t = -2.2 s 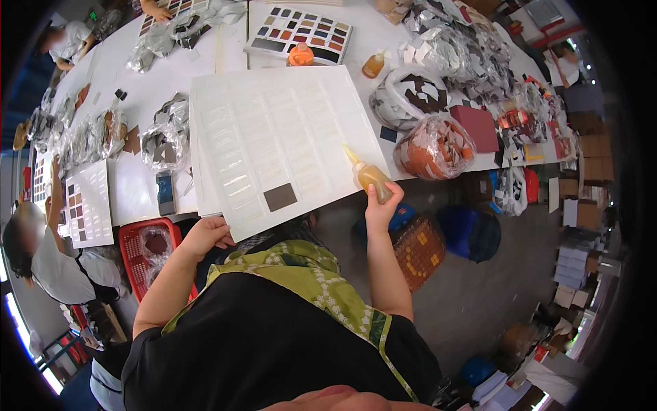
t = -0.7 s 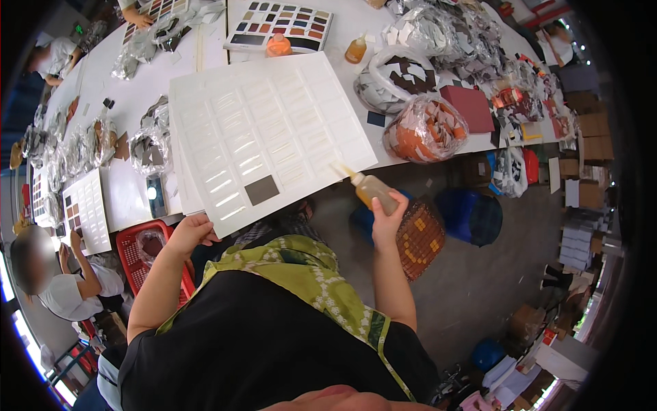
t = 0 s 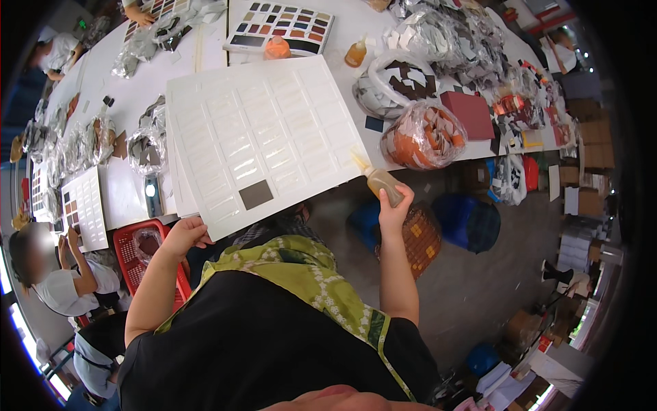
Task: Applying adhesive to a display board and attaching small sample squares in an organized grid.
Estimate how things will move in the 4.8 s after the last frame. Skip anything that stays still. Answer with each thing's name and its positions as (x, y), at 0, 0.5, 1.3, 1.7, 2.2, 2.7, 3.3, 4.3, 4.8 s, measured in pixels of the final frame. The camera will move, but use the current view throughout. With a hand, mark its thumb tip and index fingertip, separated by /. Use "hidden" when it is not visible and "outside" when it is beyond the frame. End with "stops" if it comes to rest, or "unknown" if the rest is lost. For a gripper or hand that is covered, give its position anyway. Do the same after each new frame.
glue squeeze bottle with yellow nozzle: (383, 185) (376, 175) (372, 146) (368, 138) (359, 127) (348, 119) (351, 96) (327, 108) (294, 183)
white gridded display board: (269, 142) (265, 141) (261, 137) (257, 135) (253, 134) (248, 132) (248, 132) (88, 151) (72, 192)
left hand: (205, 227)/(213, 230) (206, 228)/(212, 230) (206, 228)/(213, 231) (207, 229)/(214, 231) (208, 230)/(217, 231) (209, 230)/(217, 231) (211, 230)/(219, 231) (97, 215)/(96, 199) (113, 213)/(114, 211)
right hand: (382, 190)/(398, 186) (377, 180)/(393, 175) (372, 153)/(388, 150) (368, 145)/(383, 140) (359, 133)/(374, 126) (350, 124)/(365, 119) (352, 99)/(367, 97) (345, 115)/(328, 99) (299, 190)/(317, 177)

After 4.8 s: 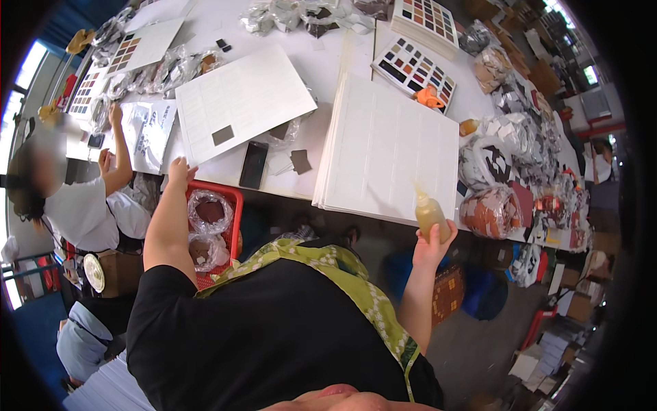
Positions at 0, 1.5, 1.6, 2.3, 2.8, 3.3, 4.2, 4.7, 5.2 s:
glue squeeze bottle with yellow nozzle: (430, 217) (399, 236) (397, 235) (398, 238) (411, 244) (411, 239) (411, 199) (400, 199) (415, 207)
dark brown sample square: hidden hidden hidden (351, 181) (376, 191) (373, 189) (368, 186) (368, 186) (379, 190)
left hand: (184, 159)/(183, 158) (272, 159)/(276, 155) (271, 159)/(273, 158) (343, 176)/(351, 174) (373, 187)/(377, 187) (374, 209)/(386, 194) (318, 189)/(314, 160) (325, 179)/(321, 157) (337, 188)/(340, 177)
right hand: (438, 224)/(447, 219) (392, 242)/(410, 246) (389, 241)/(406, 245) (408, 246)/(410, 244) (419, 251)/(419, 247) (420, 247)/(421, 245) (420, 205)/(420, 201) (409, 207)/(415, 203) (422, 213)/(428, 210)

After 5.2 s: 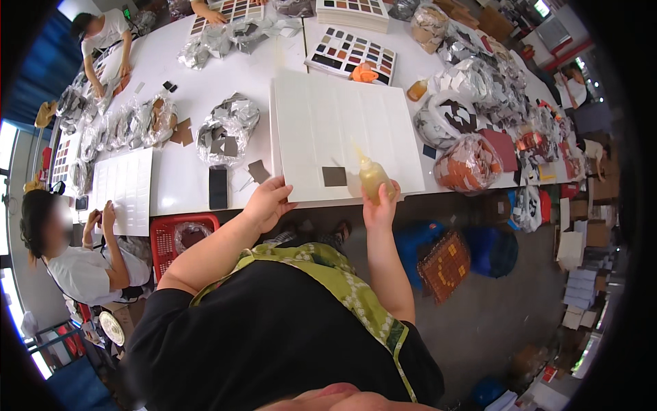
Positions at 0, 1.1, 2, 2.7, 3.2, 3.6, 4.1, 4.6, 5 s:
glue squeeze bottle with yellow nozzle: (375, 181) (370, 240) (360, 216) (355, 193) (334, 187) (333, 173) (340, 148) (326, 140) (353, 138)
white gridded display board: (346, 139) (353, 151) stops
dark brown sample square: (335, 176) (353, 191) (355, 190) (359, 190) (361, 190) (362, 193) (364, 196) (362, 195) (350, 199)
left hand: (286, 184)/(289, 174) (308, 213)/(315, 217) (309, 215)/(318, 219) (311, 217)/(317, 222) (311, 220)/(317, 223) (312, 221)/(315, 226) stops
right hand: (383, 185)/(390, 181) (364, 248)/(383, 244) (357, 224)/(376, 220) (353, 202)/(371, 198) (333, 195)/(349, 189) (329, 180)/(346, 173) (336, 153)/(353, 149) (325, 144)/(341, 138) (350, 142)/(365, 138)

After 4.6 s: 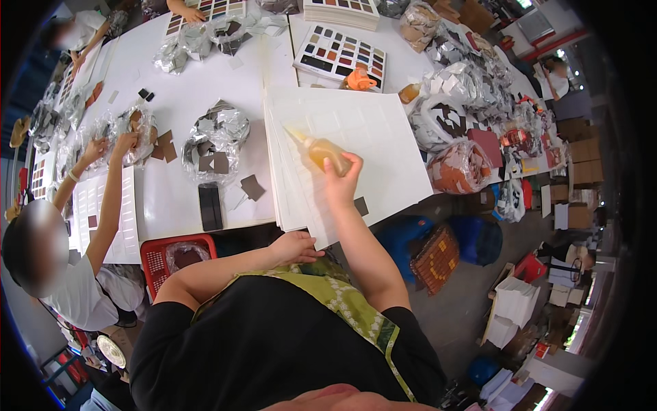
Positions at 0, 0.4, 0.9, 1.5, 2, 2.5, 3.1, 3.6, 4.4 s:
glue squeeze bottle with yellow nozzle: (326, 156) (353, 153) (368, 170) (373, 190) (374, 204) (372, 222) (408, 233) (400, 227) (395, 203)
right hand: (326, 161)/(342, 154) (351, 157)/(366, 153) (366, 173)/(381, 170) (373, 194)/(385, 191) (373, 209)/(388, 207) (370, 228)/(386, 224) (407, 237)/(422, 236) (398, 232)/(413, 227) (394, 210)/(408, 206)

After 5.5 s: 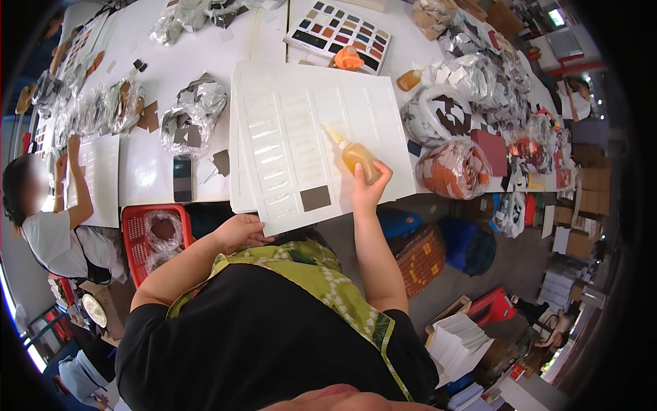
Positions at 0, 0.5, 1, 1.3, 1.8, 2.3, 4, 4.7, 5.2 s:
glue squeeze bottle with yellow nozzle: (359, 161) (363, 137) (349, 128) (385, 125) (378, 135) (387, 150) (390, 204) (392, 223) (417, 215)
dark brown sample square: (315, 198) (316, 199) (315, 199) (313, 199) (312, 199) (311, 198) (307, 195) (303, 194) (300, 195)
left hand: (263, 224)/(271, 229) (264, 225)/(270, 231) (263, 226)/(269, 232) (261, 225)/(267, 231) (260, 226)/(264, 232) (256, 226)/(265, 231) (253, 221)/(261, 225) stops
right hand: (358, 166)/(374, 162) (363, 140)/(379, 140) (351, 133)/(366, 130) (385, 128)/(399, 128) (379, 139)/(394, 136) (385, 154)/(399, 152) (389, 209)/(404, 206) (390, 230)/(406, 226) (412, 221)/(426, 218)

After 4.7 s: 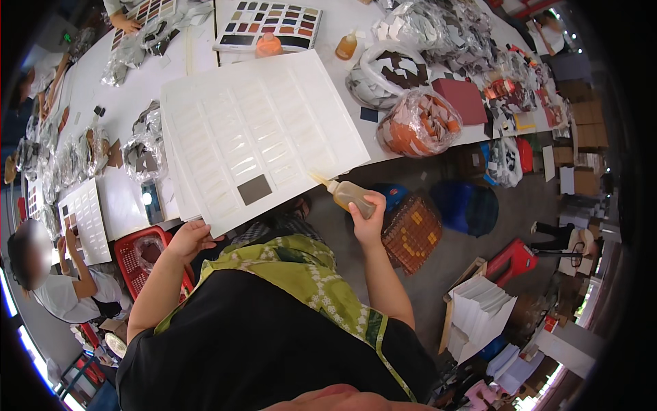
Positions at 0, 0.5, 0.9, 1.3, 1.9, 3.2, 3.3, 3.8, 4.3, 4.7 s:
glue squeeze bottle with yellow nozzle: (351, 197) (379, 183) (379, 169) (372, 158) (362, 142) (344, 111) (351, 101) (344, 88) (333, 102) (308, 106)
white gridded display board: (267, 137) (265, 137) (262, 137) (261, 138) (259, 139) (256, 139) (257, 139) (260, 136) (237, 128) (113, 131)
dark brown sample square: (254, 189) (252, 191) (253, 192) (253, 193) (254, 193) (256, 196) (257, 195) (258, 194) (241, 184) (113, 172)
left hand: (208, 226)/(217, 227) (207, 226)/(216, 227) (206, 227)/(216, 228) (207, 228)/(216, 229) (209, 229)/(218, 230) (211, 231)/(219, 232) (212, 231)/(220, 232) (214, 230)/(221, 231) (195, 216)/(198, 198) (90, 212)/(89, 201)
right hand: (351, 205)/(367, 198) (375, 190)/(390, 184) (380, 174)/(395, 170) (373, 162)/(387, 159) (364, 148)/(379, 143) (345, 114)/(360, 109) (350, 103)/(363, 101) (344, 92)/(358, 89) (341, 98)/(349, 95) (324, 108)/(312, 97)

